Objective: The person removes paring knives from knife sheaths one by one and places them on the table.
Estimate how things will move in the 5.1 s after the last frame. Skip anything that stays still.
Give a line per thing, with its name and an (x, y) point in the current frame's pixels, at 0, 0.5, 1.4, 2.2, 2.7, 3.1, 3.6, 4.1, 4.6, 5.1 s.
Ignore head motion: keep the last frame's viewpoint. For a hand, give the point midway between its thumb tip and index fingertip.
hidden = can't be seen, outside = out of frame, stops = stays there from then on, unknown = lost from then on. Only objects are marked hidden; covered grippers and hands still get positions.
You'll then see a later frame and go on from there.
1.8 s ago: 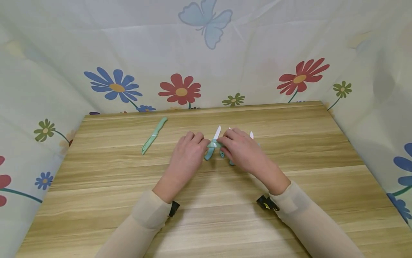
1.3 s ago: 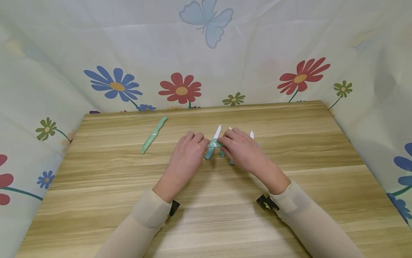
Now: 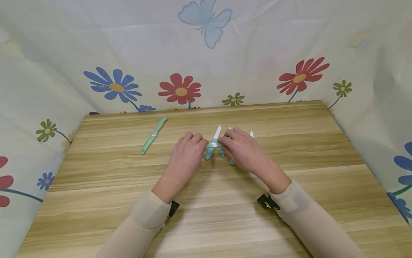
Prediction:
green knife sheath: (220, 145) (220, 144) (221, 144) (223, 144) (223, 144) (224, 143) (225, 143) (226, 143) (227, 142) (229, 141)
left hand: (202, 145) (201, 145) (200, 146) (199, 146) (199, 145) (199, 145) (198, 146) (197, 145) (195, 144) (193, 142)
right hand: (216, 145) (216, 145) (217, 145) (219, 145) (220, 144) (220, 144) (222, 144) (223, 143) stops

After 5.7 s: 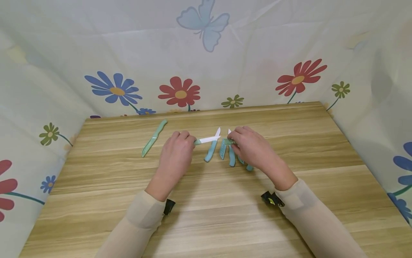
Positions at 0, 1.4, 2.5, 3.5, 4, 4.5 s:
green paring knife with white blade: (200, 141) (192, 135) (190, 133) (196, 135) stops
green knife sheath: (229, 142) (213, 137) (201, 134) hidden hidden hidden
left hand: (190, 143) (183, 141) (181, 140) (189, 140) stops
right hand: (225, 142) (209, 137) (202, 141) (198, 139) stops

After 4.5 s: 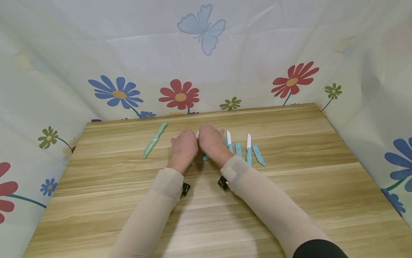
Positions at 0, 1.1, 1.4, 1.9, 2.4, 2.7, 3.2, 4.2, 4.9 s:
green paring knife with white blade: (158, 135) (158, 135) (158, 135) (158, 135) (158, 135) (158, 135) (158, 135) (163, 126) (167, 126)
left hand: (190, 141) (191, 139) (190, 141) (191, 140) (186, 137) (183, 134) (178, 132) (160, 128) (162, 126)
right hand: (198, 139) (200, 137) (201, 139) (199, 135) (199, 134) (198, 136) (198, 142) (196, 155) (183, 160)

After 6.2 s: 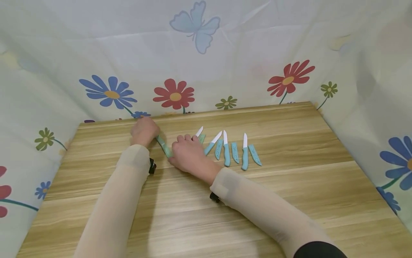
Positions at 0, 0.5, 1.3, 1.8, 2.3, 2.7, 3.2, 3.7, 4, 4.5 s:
green paring knife with white blade: (160, 140) (159, 140) (168, 134) (175, 132) (185, 131) (192, 134) (199, 138) (203, 144) stops
green knife sheath: (166, 150) (167, 148) (177, 141) (184, 139) (195, 136) (204, 138) (212, 140) (217, 142) stops
left hand: (150, 130) (151, 133) (154, 127) (157, 123) (163, 121) (170, 126) (176, 135) (181, 141) (183, 143) (185, 143)
right hand: (171, 156) (171, 156) (180, 149) (188, 144) (199, 141) (207, 141) (216, 141) (221, 143) stops

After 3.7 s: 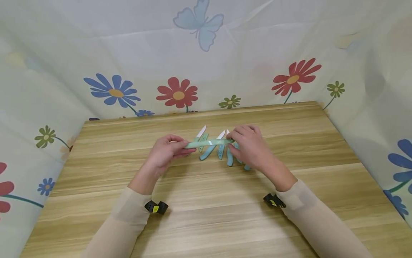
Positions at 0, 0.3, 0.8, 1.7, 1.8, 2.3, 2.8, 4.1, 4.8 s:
left hand: (183, 140) (186, 142) (188, 142) (201, 142) (202, 143) (201, 145) stops
right hand: (224, 143) (225, 143) (224, 144) (224, 142) (224, 142) (223, 143) (221, 144) (212, 145) (212, 146)

